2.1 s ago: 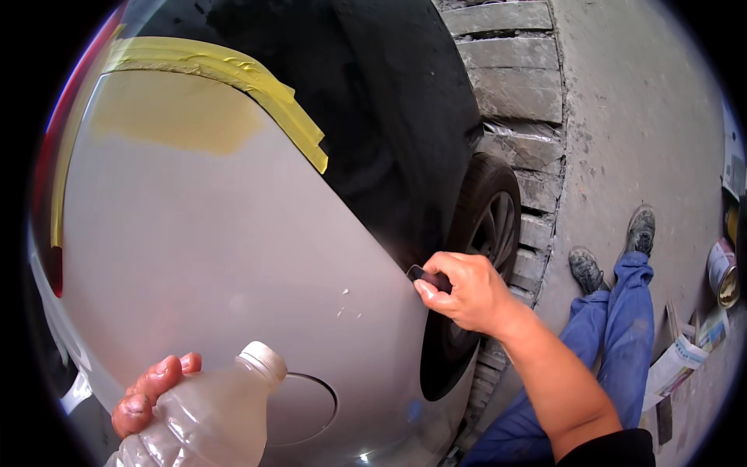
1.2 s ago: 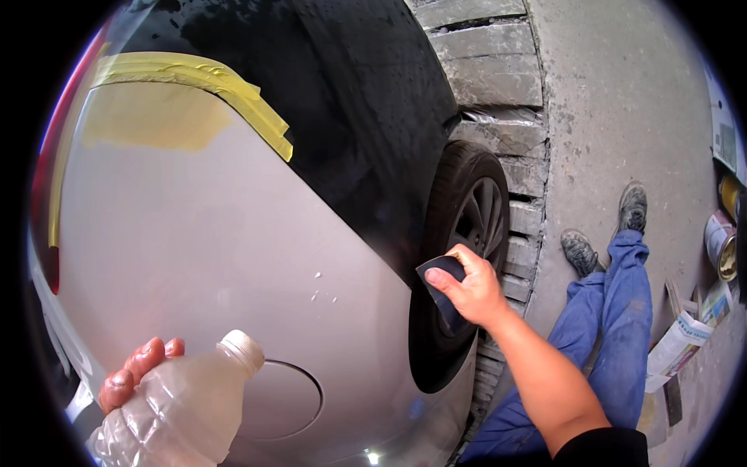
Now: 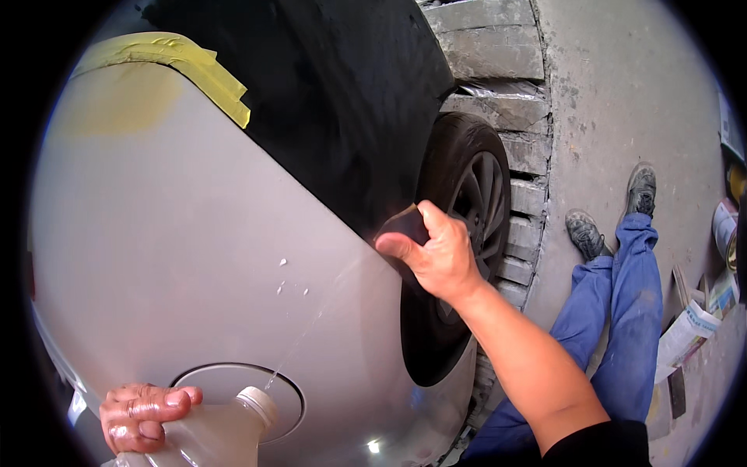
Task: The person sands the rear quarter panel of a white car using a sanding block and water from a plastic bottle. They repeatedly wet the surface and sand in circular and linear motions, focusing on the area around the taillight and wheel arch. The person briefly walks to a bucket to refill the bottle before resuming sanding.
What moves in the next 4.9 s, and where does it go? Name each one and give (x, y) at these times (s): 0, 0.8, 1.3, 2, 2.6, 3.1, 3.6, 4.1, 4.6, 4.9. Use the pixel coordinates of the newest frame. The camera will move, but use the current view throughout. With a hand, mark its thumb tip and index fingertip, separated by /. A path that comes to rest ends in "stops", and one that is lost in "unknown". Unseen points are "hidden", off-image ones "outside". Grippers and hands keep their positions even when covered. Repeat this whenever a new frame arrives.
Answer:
clear plastic bottle: (204, 446) (163, 433) (170, 438) (165, 422) (174, 428) (158, 414) (153, 396) (167, 442) (428, 414) (451, 409)
sanding block with dark sandpaper: (404, 233) (481, 256) (394, 282) (401, 206) (377, 260) (379, 177) (382, 276) (520, 212) (512, 272) (504, 311)
white bottle cap: (258, 405) (242, 378) (244, 385) (239, 367) (250, 372) (239, 352) (237, 336) (233, 337) (391, 320) (404, 315)
left hand: (149, 432)/(159, 438) (121, 408)/(134, 407) (125, 429)/(123, 413) (114, 408)/(126, 402) (125, 399)/(138, 395) (120, 400)/(128, 387) (124, 382)/(126, 358) (221, 457)/(138, 385) (368, 395)/(379, 347) (385, 283)/(368, 205)
right hand: (377, 252)/(412, 240) (468, 260)/(483, 253) (361, 300)/(408, 236) (359, 244)/(414, 188) (333, 292)/(389, 213) (336, 238)/(384, 163) (347, 296)/(393, 232) (511, 212)/(498, 181) (421, 411)/(434, 346) (448, 406)/(458, 339)

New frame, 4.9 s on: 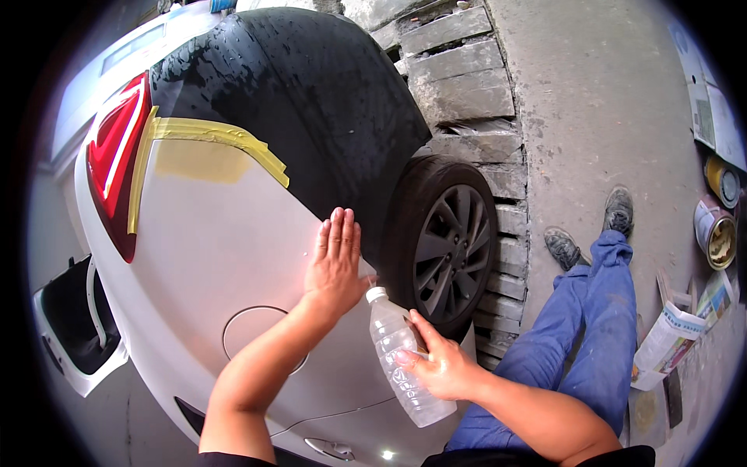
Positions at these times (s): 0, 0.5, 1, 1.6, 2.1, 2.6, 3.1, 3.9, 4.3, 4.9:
clear plastic bottle: (406, 362) (419, 363) (448, 362) (463, 359) (476, 346) (501, 323) (540, 290) (437, 348) (430, 335) (451, 302)
sanding block with dark sandpaper: (442, 295) (431, 338) (457, 340) (477, 338) (493, 322) (518, 301) (557, 275) (459, 317) (453, 305) (475, 277)
white bottle cap: (376, 294) (387, 298) (411, 302) (426, 288) (442, 271) (473, 248) (526, 228) (395, 271) (382, 256) (420, 224)
left hand: (371, 279)/(359, 228) (378, 280)/(371, 232) (398, 325)/(393, 323) (385, 245)/(403, 240) (414, 232)/(416, 236) (219, 46)/outside (496, 167)/(486, 164) (369, 224)/(371, 196) (362, 152)/(363, 146) (407, 141)/(418, 137)
right hand: (399, 354)/(416, 317) (411, 356)/(427, 316) (435, 349)/(447, 314) (456, 350)/(467, 310) (472, 335)/(481, 296) (502, 312)/(508, 277) (544, 279)/(545, 261) (435, 340)/(443, 295) (419, 322)/(432, 282) (446, 287)/(459, 257)

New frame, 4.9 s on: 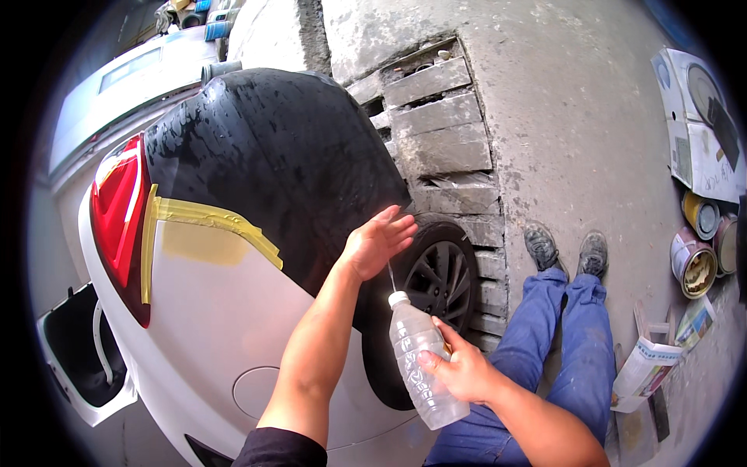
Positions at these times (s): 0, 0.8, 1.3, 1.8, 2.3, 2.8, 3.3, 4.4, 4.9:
clear plastic bottle: (425, 364) (432, 358) (434, 352) (437, 347) (438, 343) (439, 344) (405, 378) (345, 364) (394, 362)
sanding block with dark sandpaper: (446, 343) (452, 333) (454, 327) (457, 322) (458, 318) (460, 320) (421, 355) (361, 339) (406, 339)
white bottle cap: (398, 299) (404, 293) (409, 286) (412, 280) (414, 276) (416, 277) (368, 317) (301, 292) (361, 302)
left hand: (387, 217)/(398, 208) (397, 213)/(396, 204) (402, 213)/(401, 212) (404, 198)/(407, 213) (412, 202)/(406, 195) (389, 194)/(412, 192) (349, 280)/(349, 248) (268, 134)/(235, 107) (369, 287)/(367, 245)
right hand: (419, 355)/(433, 324) (430, 345)/(436, 316) (431, 340)/(438, 311) (434, 336)/(441, 307) (437, 331)/(444, 303) (439, 331)/(444, 303) (396, 370)/(407, 334) (334, 349)/(349, 312) (380, 349)/(394, 321)

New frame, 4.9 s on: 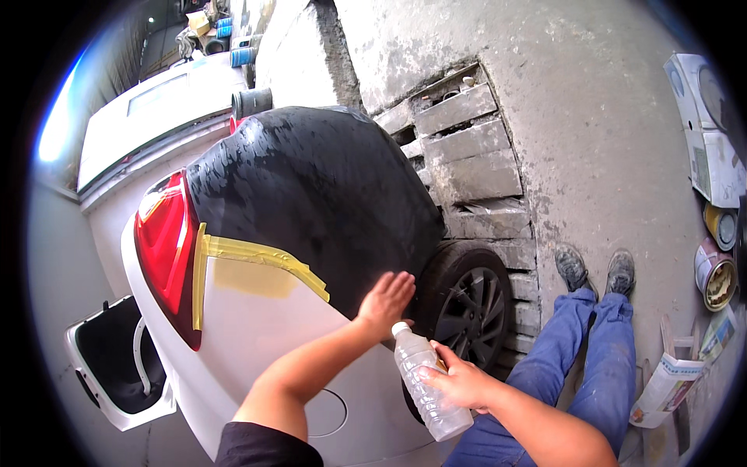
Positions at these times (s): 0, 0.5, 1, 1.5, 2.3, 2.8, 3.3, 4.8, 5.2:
clear plastic bottle: (430, 383) (443, 382) (442, 391) (437, 318) (432, 262) (454, 287) (410, 281) (432, 333) (432, 290)
sanding block with dark sandpaper: (441, 362) (453, 364) (452, 373) (452, 302) (443, 250) (464, 272) (424, 263) (447, 307) (444, 247)
white bottle cap: (400, 329) (417, 328) (412, 337) (414, 262) (408, 212) (431, 239) (382, 225) (388, 276) (373, 217)
left hand: (407, 313)/(406, 275) (422, 273)/(417, 238) (399, 355)/(407, 328) (408, 190)/(392, 157) (395, 155)/(380, 132) (440, 255)/(441, 230) (357, 150)/(337, 122) (376, 284)/(345, 247) (414, 319)/(410, 298)
right hand: (418, 371)/(431, 346) (433, 369)/(448, 346) (430, 379)/(445, 349) (429, 301)/(450, 287) (422, 240)/(443, 236) (444, 265)/(464, 266) (398, 259)/(424, 253) (409, 319)/(438, 290) (397, 276)/(441, 224)

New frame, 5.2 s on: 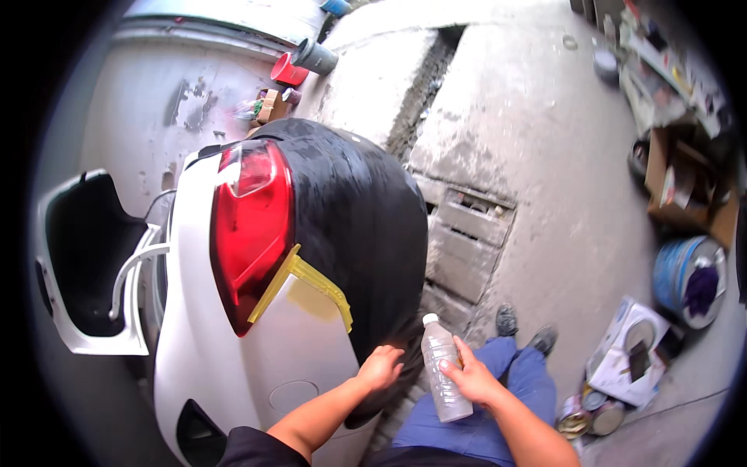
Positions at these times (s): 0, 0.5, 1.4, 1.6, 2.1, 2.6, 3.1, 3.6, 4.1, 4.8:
clear plastic bottle: (445, 370) (481, 262) outside (370, 4) (336, 5) (307, 18) (288, 40) (282, 42) (275, 43) (311, 58)
sanding block with dark sandpaper: (459, 356) (496, 233) (391, 13) outside outside outside (293, 19) (282, 24) (282, 21) hidden
white bottle cap: (431, 320) (450, 202) outside (341, 6) outside (305, 13) (293, 22) (282, 27) hidden hidden
left hand: (402, 365)/(402, 351) (416, 266)/(421, 264) (397, 18)/(418, 29) outside/(381, 6) outside/(341, 4) (310, 12)/(305, 23) (294, 38)/(285, 37) (286, 41)/(282, 40) (277, 43)/(276, 42) (312, 55)/(309, 61)
right hand: (440, 363)/(456, 339) (471, 249)/(498, 222) outside outside outside outside (287, 22)/(300, 20) (277, 28)/(286, 26) (281, 23)/(283, 21) (317, 28)/(322, 26)

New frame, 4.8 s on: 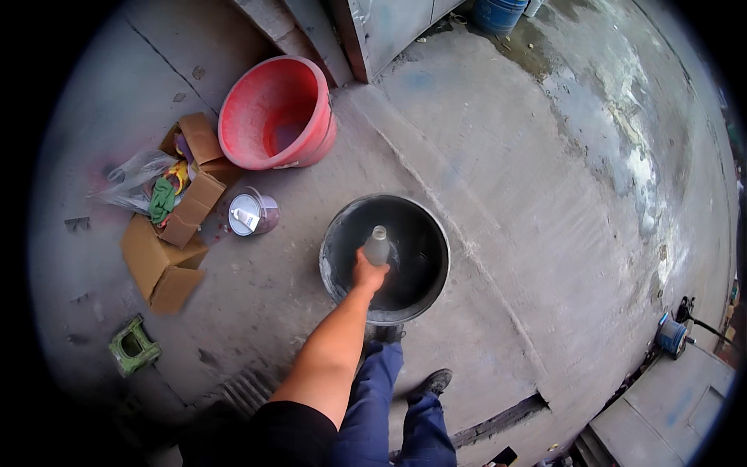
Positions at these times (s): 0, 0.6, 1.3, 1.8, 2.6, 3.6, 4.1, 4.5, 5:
clear plastic bottle: (376, 251) (367, 261) (374, 258) (384, 258) (378, 250) (431, 309) outside outside outside
left hand: (388, 268)/(364, 249) (375, 265)/(368, 264) (382, 253)/(373, 255) (385, 254)/(380, 254) (388, 247)/(380, 244) (440, 331)/(438, 279) outside outside outside

